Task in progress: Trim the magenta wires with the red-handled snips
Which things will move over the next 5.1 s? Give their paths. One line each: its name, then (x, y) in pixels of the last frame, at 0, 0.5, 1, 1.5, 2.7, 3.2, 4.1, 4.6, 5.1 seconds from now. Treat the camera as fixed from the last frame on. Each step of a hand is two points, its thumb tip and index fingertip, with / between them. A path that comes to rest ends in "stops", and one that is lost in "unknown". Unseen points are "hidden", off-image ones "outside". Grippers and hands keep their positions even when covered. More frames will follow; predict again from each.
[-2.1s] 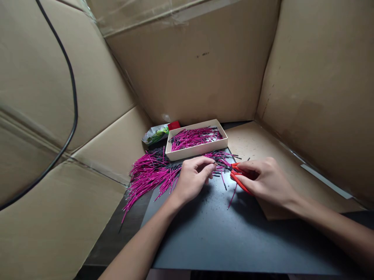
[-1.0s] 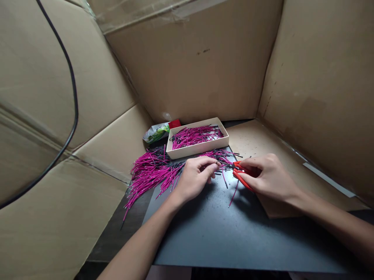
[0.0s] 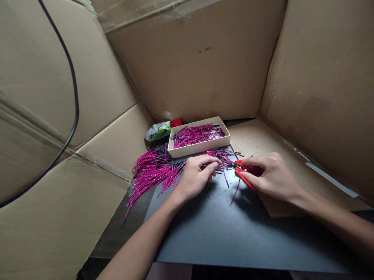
right hand: (241, 172)/(244, 178) (240, 172)/(241, 177) (240, 174)/(237, 173) (241, 173)/(239, 175) (241, 172)/(240, 176) (241, 172)/(237, 172) stops

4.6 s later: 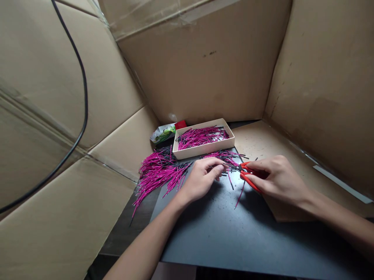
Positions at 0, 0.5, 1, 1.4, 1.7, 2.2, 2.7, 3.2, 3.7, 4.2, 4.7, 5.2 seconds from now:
left hand: (225, 167)/(229, 170) (225, 167)/(229, 170) (225, 168)/(229, 170) (225, 167)/(229, 170) (225, 168)/(229, 170) (225, 167)/(228, 170) (224, 167)/(228, 170) (224, 166)/(229, 170) (223, 166)/(228, 167) (186, 163)/(191, 162) (212, 173)/(222, 172) (217, 168)/(220, 170)

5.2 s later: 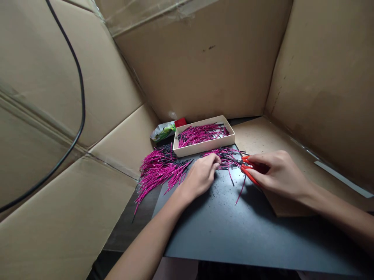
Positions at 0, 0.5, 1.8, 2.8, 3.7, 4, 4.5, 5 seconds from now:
magenta wire with black tip: (220, 164) (225, 162) stops
left hand: (217, 165)/(220, 167) (223, 164)/(223, 163) (224, 165)/(223, 166) (224, 166)/(223, 166) (226, 166)/(222, 166) (225, 165)/(222, 167) stops

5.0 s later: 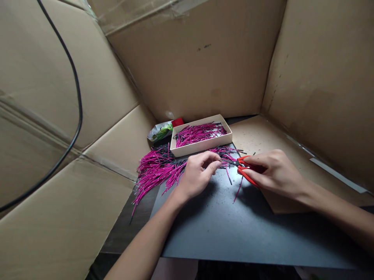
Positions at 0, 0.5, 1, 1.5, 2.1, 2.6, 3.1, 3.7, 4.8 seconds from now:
left hand: (221, 163)/(220, 165) (220, 162)/(221, 165) (220, 163)/(222, 165) (220, 162)/(222, 165) (219, 162)/(223, 165) (220, 163)/(222, 166) (204, 159)/(203, 162) (220, 169)/(221, 169) (221, 162)/(222, 164)
right hand: (244, 170)/(241, 170) (244, 171)/(241, 171) (244, 172)/(241, 171) (243, 170)/(241, 171) (242, 170)/(243, 174) (242, 171)/(240, 172) (243, 167)/(250, 175) (243, 166)/(247, 171) (243, 170)/(241, 170)

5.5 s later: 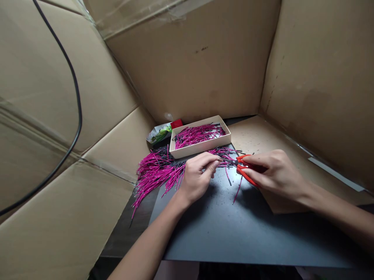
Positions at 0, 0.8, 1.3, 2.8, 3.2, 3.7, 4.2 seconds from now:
magenta wire with black tip: hidden hidden hidden (209, 156) (218, 159) (222, 162) (223, 162)
left hand: (219, 162)/(223, 164) (218, 162)/(223, 163) (218, 162)/(225, 162) (209, 156)/(209, 158) (214, 162)/(216, 164) (217, 164)/(218, 166) (216, 164)/(219, 166)

